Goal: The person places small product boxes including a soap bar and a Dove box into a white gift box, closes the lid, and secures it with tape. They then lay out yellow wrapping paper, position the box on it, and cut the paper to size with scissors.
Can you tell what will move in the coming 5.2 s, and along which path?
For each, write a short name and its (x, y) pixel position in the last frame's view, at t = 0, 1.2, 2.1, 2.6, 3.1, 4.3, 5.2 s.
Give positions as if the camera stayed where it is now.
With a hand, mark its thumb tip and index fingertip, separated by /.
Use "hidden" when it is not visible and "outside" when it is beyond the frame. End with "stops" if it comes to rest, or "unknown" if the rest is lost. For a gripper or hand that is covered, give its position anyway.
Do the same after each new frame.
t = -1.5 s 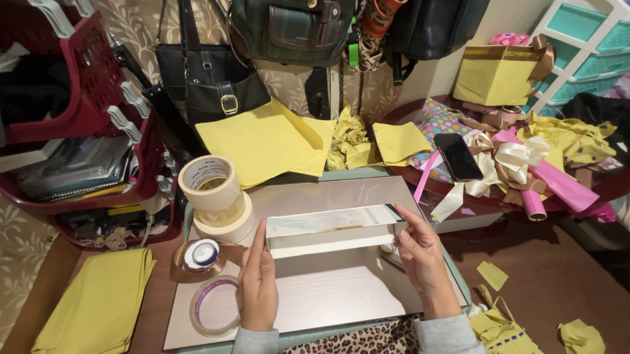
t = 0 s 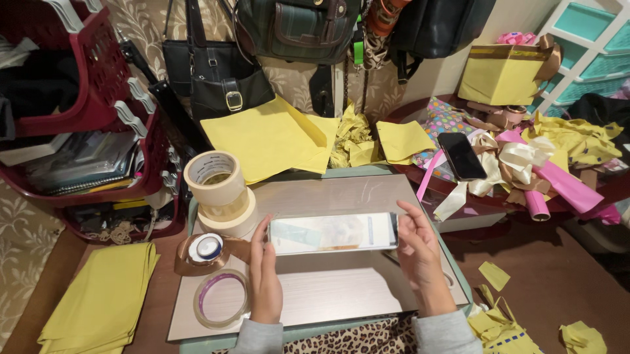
white printed cardboard box: (333, 234) (319, 225) stops
clear tape roll with purple core: (222, 299) (222, 299) (307, 242) (317, 258) (312, 253) (319, 250) (319, 256)
left hand: (267, 244)/(268, 219) (254, 276)/(221, 259) (325, 268)/(293, 214) (308, 288)/(303, 225) (280, 252)/(302, 234) (343, 282)/(297, 228) (345, 283)/(296, 224)
right hand: (399, 231)/(400, 204) (389, 230)/(392, 209) (383, 231)/(385, 208) (358, 247)/(351, 232) (337, 276)/(330, 262) (343, 273)/(321, 268) (338, 284)/(323, 275)

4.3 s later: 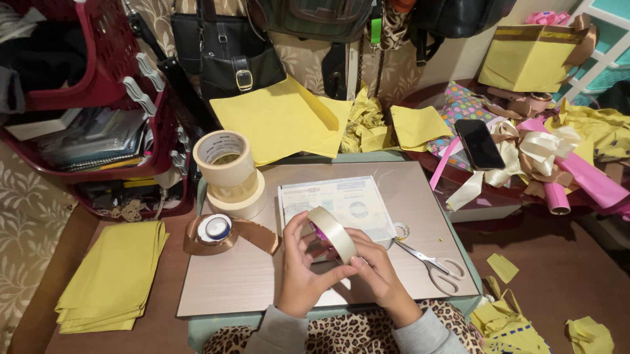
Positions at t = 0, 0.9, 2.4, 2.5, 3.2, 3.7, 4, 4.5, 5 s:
clear tape roll with purple core: (330, 236) (330, 243) (341, 244) (343, 242) (342, 244) stops
left hand: (353, 270)/(307, 213) (355, 271)/(307, 209) (345, 264)/(322, 217) (343, 262)/(330, 224) (352, 270)/(319, 214) (361, 276)/(308, 212) (346, 269)/(314, 212) (340, 264)/(330, 224) (349, 275)/(309, 211)
right hand: (354, 261)/(331, 255) (348, 272)/(333, 262) (360, 263)/(346, 260) (363, 261)/(346, 258) (367, 260)/(350, 260) (364, 261)/(348, 261) (365, 264)/(348, 262) (363, 265)/(345, 263) (360, 275)/(345, 267)

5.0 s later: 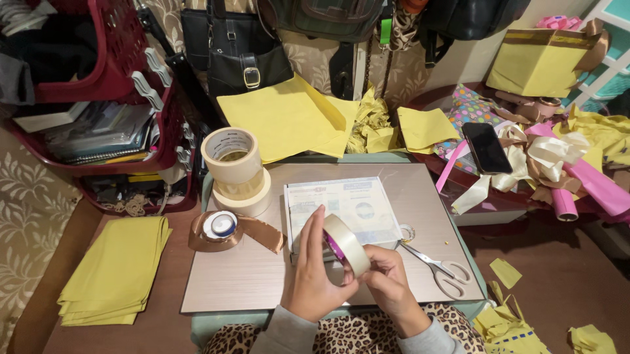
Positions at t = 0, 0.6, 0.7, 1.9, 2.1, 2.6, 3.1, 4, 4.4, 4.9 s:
clear tape roll with purple core: (345, 246) (351, 250) (353, 250) (354, 251) (355, 252) (356, 251) (356, 251) (340, 250) (335, 251) (344, 262)
left hand: (354, 276)/(316, 210) (342, 269)/(338, 226) (336, 262)/(348, 232) (340, 267)/(349, 230) (334, 267)/(348, 230) (331, 262)/(353, 232) (330, 263)/(355, 233) (326, 273)/(335, 223) (319, 274)/(334, 222) (336, 290)/(339, 225)
right hand: (365, 277)/(350, 268) (370, 267)/(348, 263) (369, 267)/(348, 262) (369, 264)/(354, 277) (371, 266)/(353, 279) (374, 270)/(354, 281) (373, 274)/(354, 279) (369, 263)/(368, 230) (358, 259)/(360, 251) (362, 252)/(368, 252)

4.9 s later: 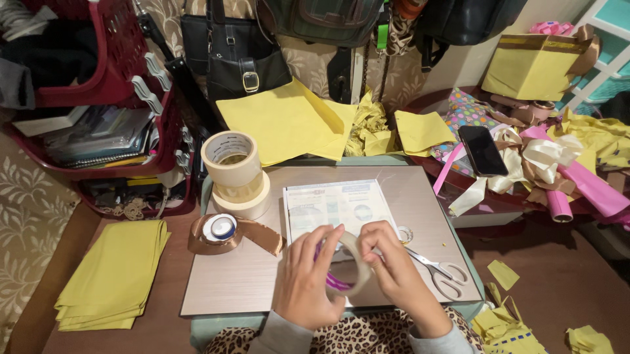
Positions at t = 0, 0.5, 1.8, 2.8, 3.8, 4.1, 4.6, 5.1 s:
clear tape roll with purple core: (344, 264) (355, 287) (348, 284) (350, 303) (331, 293) (336, 296) (340, 297) (341, 298)
scissors with white handles: (434, 268) (434, 268) (434, 268) (434, 268) (439, 267) (443, 270) (405, 274) (400, 275)
left hand: (336, 292)/(338, 227) (370, 320)/(358, 246) (364, 312)/(351, 252) (369, 317)/(354, 248) (344, 304)/(334, 235) (347, 308)/(345, 242) (355, 309)/(353, 245) (356, 310)/(356, 248)
right hand: (362, 254)/(367, 254) (369, 248)/(371, 252) (367, 255)/(366, 249) (362, 252)/(366, 244) (458, 288)/(462, 276) (455, 293)/(453, 269) (420, 294)/(419, 280) (415, 291)/(415, 281)

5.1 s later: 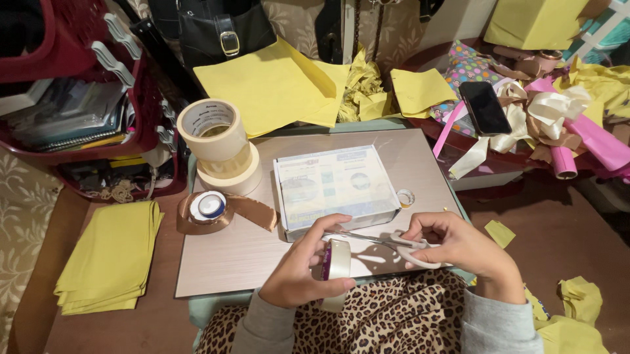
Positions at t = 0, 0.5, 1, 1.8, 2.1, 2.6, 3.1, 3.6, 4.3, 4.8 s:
clear tape roll with purple core: (335, 273) (334, 277) (254, 260) (232, 271) (234, 265) stops
scissors with white handles: (397, 245) (400, 243) (449, 202) (427, 220) (440, 224) stops
left hand: (350, 285)/(348, 219) (349, 289)/(342, 217) (277, 272)/(250, 210) (265, 248)/(255, 216) (299, 240)/(307, 217) (340, 243)/(351, 227) (286, 229)/(272, 206) (314, 234)/(274, 199) (321, 226)/(281, 188) (316, 221)/(280, 175)
right hand: (412, 259)/(412, 249) (409, 257)/(408, 245) (447, 214)/(465, 211) (428, 233)/(448, 223) (440, 197)/(447, 192) (358, 233)/(358, 224) (406, 195)/(405, 196) (412, 200)/(409, 201) (395, 226)/(401, 219) (357, 209)/(366, 201)

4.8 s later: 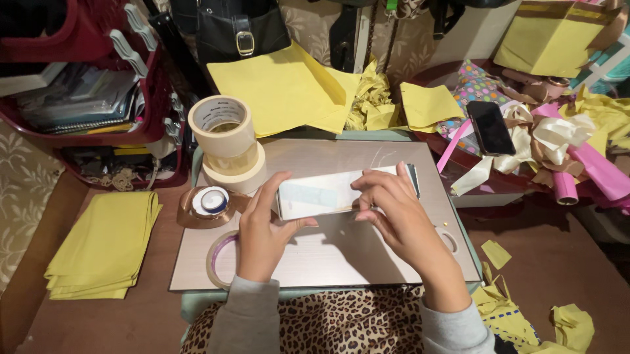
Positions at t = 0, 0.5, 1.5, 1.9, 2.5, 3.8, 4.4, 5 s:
white printed cardboard box: (345, 193) (345, 190) (347, 192) (346, 193) (348, 195) (350, 196) (350, 200) (336, 203)
left hand: (317, 223)/(286, 174) (314, 217)/(285, 171) (315, 220)/(287, 176) (317, 221)/(288, 177) (318, 225)/(290, 180) (318, 226)/(289, 183) (317, 227)/(295, 186) (298, 210)/(281, 186)
right hand: (359, 214)/(368, 207) (351, 208)/(361, 204) (364, 213)/(369, 209) (356, 214)/(362, 207) (355, 204)/(357, 198) (360, 197)/(380, 180) (385, 195)/(411, 173) (378, 215)/(390, 191)

